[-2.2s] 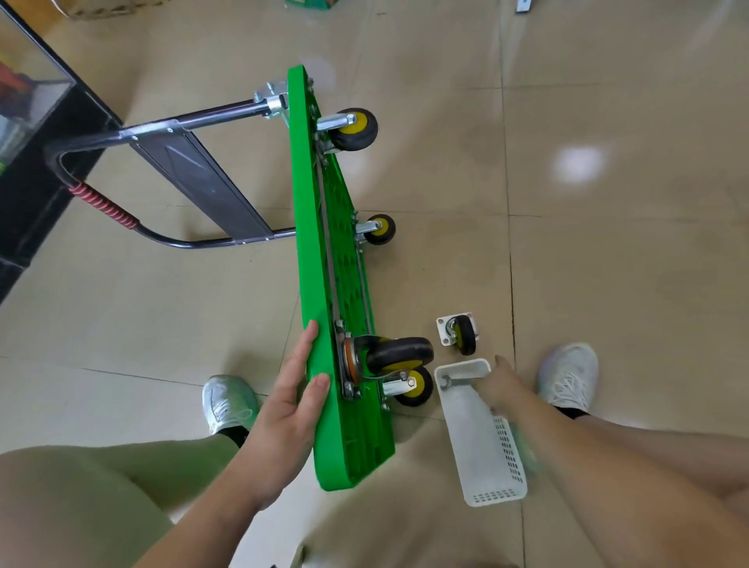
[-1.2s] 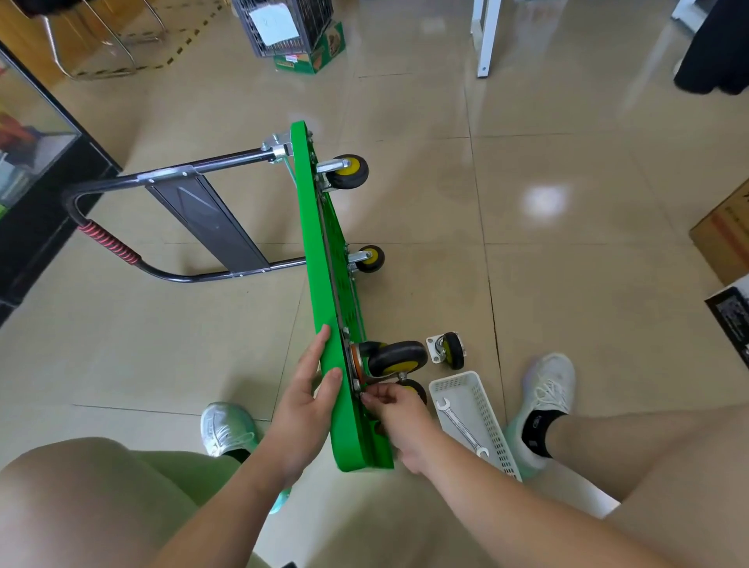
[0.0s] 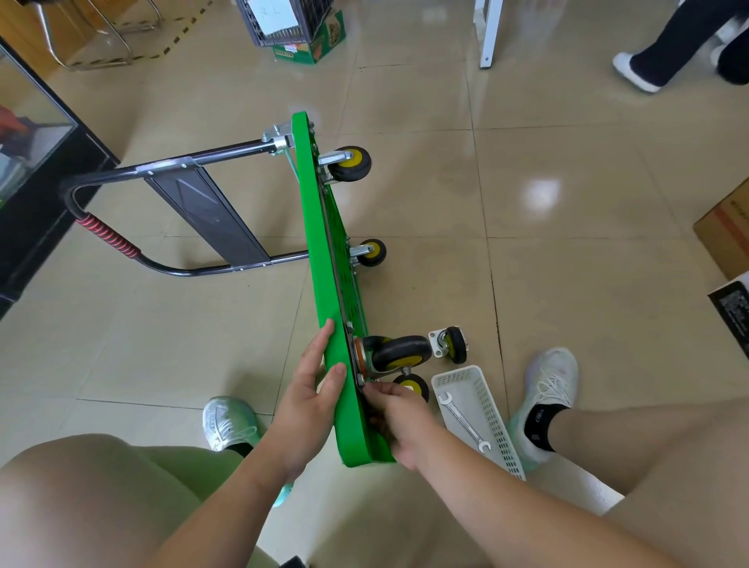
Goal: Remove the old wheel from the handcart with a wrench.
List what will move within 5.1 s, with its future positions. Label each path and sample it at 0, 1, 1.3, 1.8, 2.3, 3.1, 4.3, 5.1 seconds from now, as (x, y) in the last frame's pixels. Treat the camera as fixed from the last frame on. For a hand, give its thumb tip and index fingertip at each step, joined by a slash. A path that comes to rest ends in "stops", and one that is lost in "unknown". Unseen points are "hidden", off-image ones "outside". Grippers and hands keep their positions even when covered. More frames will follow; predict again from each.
small steel nut: (364, 390) hidden hidden hidden hidden hidden (411, 392) (461, 441)
left hand: (339, 362)/(334, 318) (370, 382)/(362, 318) (370, 382)/(363, 318) (369, 378)/(360, 317) (365, 374)/(357, 317) stops
right hand: (359, 388)/(353, 388) (360, 393)/(358, 389) (360, 393)/(358, 390) (361, 393)/(358, 390) (363, 391)/(359, 391) (358, 387)/(358, 388) (404, 402)/(408, 391) (388, 310)/(386, 309)

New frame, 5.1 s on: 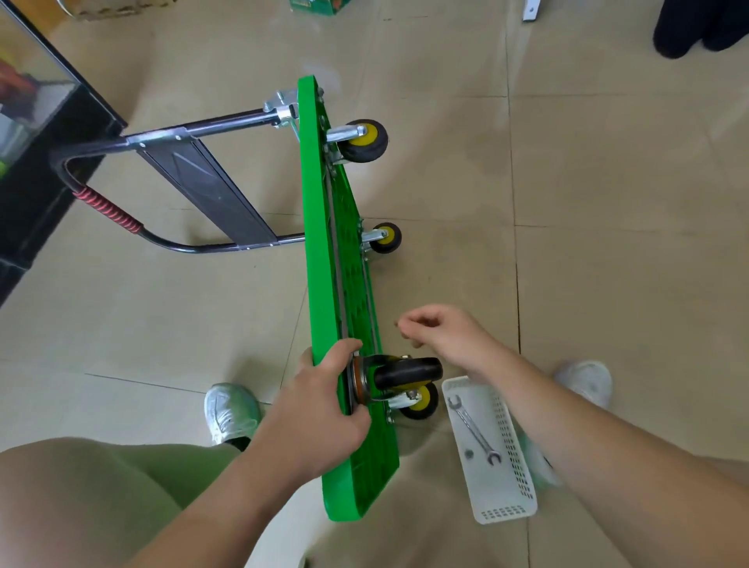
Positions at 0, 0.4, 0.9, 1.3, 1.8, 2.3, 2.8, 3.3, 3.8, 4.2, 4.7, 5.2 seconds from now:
small steel nut: hidden (363, 345) (359, 348) (357, 349) (356, 349) (349, 341) (347, 347) (344, 348) (343, 348) (346, 346) (345, 353) (339, 350)
left hand: (363, 404)/(364, 338) (364, 403)/(378, 336) (365, 398)/(355, 327) (362, 404)/(351, 325) (365, 406)/(351, 310) (364, 406)/(343, 307) (361, 407)/(344, 304) (371, 411)/(342, 307) stops
right hand: (397, 324)/(394, 323) (351, 344)/(368, 359) (352, 354)/(353, 353) (349, 356)/(358, 359) (349, 355)/(363, 361) (348, 339)/(352, 346) (347, 349)/(350, 340) (342, 347)/(345, 342) (342, 348)/(345, 339) (344, 345)/(344, 341) (346, 354)/(348, 336) (348, 348)/(345, 340)

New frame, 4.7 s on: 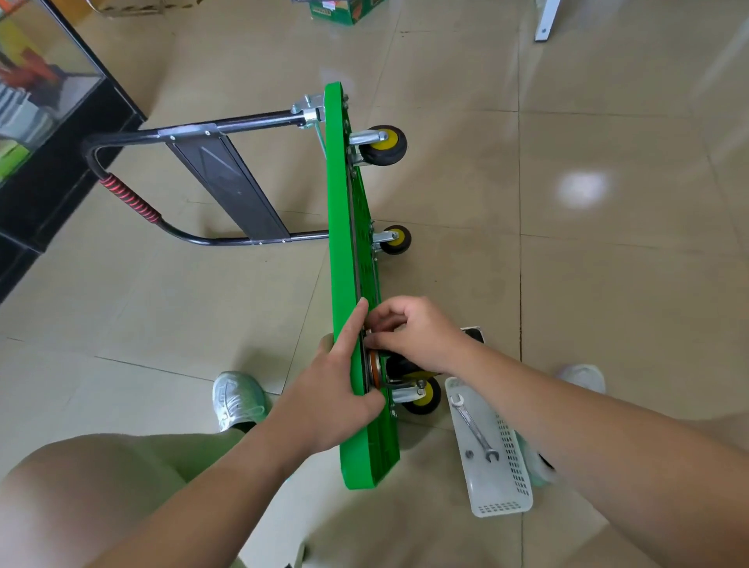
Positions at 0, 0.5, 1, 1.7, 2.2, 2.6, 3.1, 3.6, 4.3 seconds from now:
silver open-ended wrench: (474, 427) (474, 427) (474, 427) (474, 427) (474, 427) (470, 418) (480, 405) (473, 310) (444, 277)
small steel nut: (367, 334) (366, 331) (382, 312) (491, 418) (487, 471) stops
right hand: (364, 339)/(367, 322) (365, 334)/(363, 326) (384, 318)/(384, 307) (487, 422)/(491, 414) (483, 418)/(475, 421) (470, 418)/(471, 426) (472, 401)/(476, 402) (465, 304)/(451, 305) (439, 305)/(413, 285)

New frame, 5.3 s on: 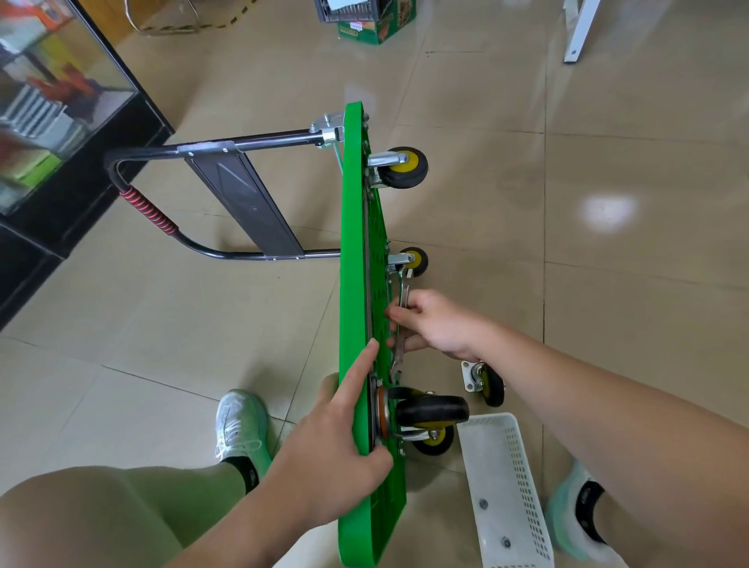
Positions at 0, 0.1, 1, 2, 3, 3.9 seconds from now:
silver open-ended wrench: (400, 324) (395, 323) (389, 329) (385, 324) (399, 342) (384, 325)
right hand: (387, 311)/(385, 315) (385, 310)/(382, 313) (380, 318)/(379, 308) (376, 309)/(380, 303) (393, 340)/(393, 329) (376, 309)/(376, 304)

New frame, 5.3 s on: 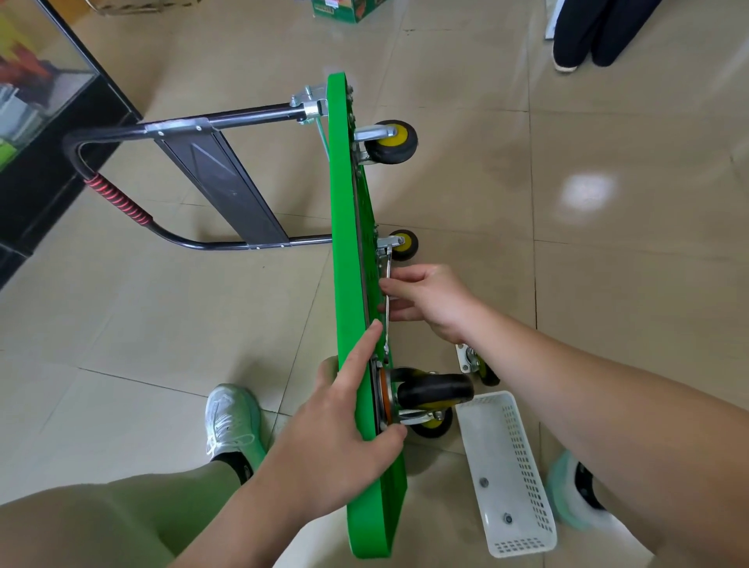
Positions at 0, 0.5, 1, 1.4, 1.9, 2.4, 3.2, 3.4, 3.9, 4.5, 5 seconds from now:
silver open-ended wrench: (387, 307) (381, 314) (387, 310) (417, 294) (514, 404) (486, 409) stops
left hand: (403, 425)/(379, 320) (404, 428)/(378, 319) (405, 431)/(380, 318) (405, 427)/(380, 318) (403, 426)/(381, 320) (398, 432)/(378, 324) (389, 428)/(392, 321) (389, 432)/(391, 321) stops
right hand: (380, 285)/(380, 278) (373, 303)/(374, 302) (377, 315)/(373, 296) (415, 287)/(417, 268) (520, 395)/(519, 408) (499, 415)/(498, 426) (375, 355)/(379, 360) (369, 360)/(383, 369) (379, 362)/(381, 357) (371, 359)/(379, 359) (375, 365)/(375, 359)

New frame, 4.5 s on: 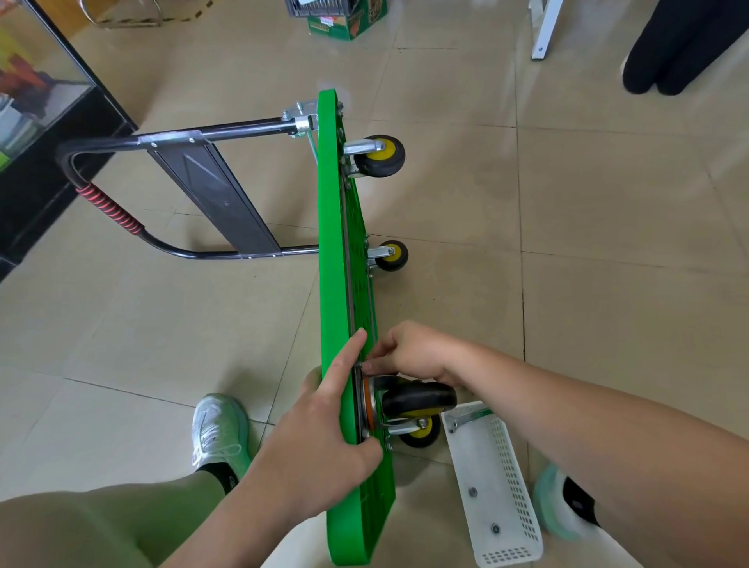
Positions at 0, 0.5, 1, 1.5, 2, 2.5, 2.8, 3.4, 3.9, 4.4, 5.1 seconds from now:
left hand: (373, 440)/(372, 329) (375, 442)/(373, 329) (374, 441)/(372, 328) (374, 441)/(371, 328) (374, 442)/(372, 329) (374, 443)/(371, 328) (375, 447)/(370, 326) (352, 452)/(372, 337) (341, 463)/(348, 334) (318, 460)/(323, 343) (339, 460)/(363, 341)
right hand: (356, 367)/(365, 368) (360, 373)/(361, 367) (359, 372)/(362, 369) (362, 372)/(364, 371) (359, 373)/(360, 365) (360, 367)/(362, 367) (380, 382)/(375, 377) (466, 411)/(466, 414) (420, 450)/(420, 454) (406, 430)/(398, 424) (395, 430)/(397, 425)

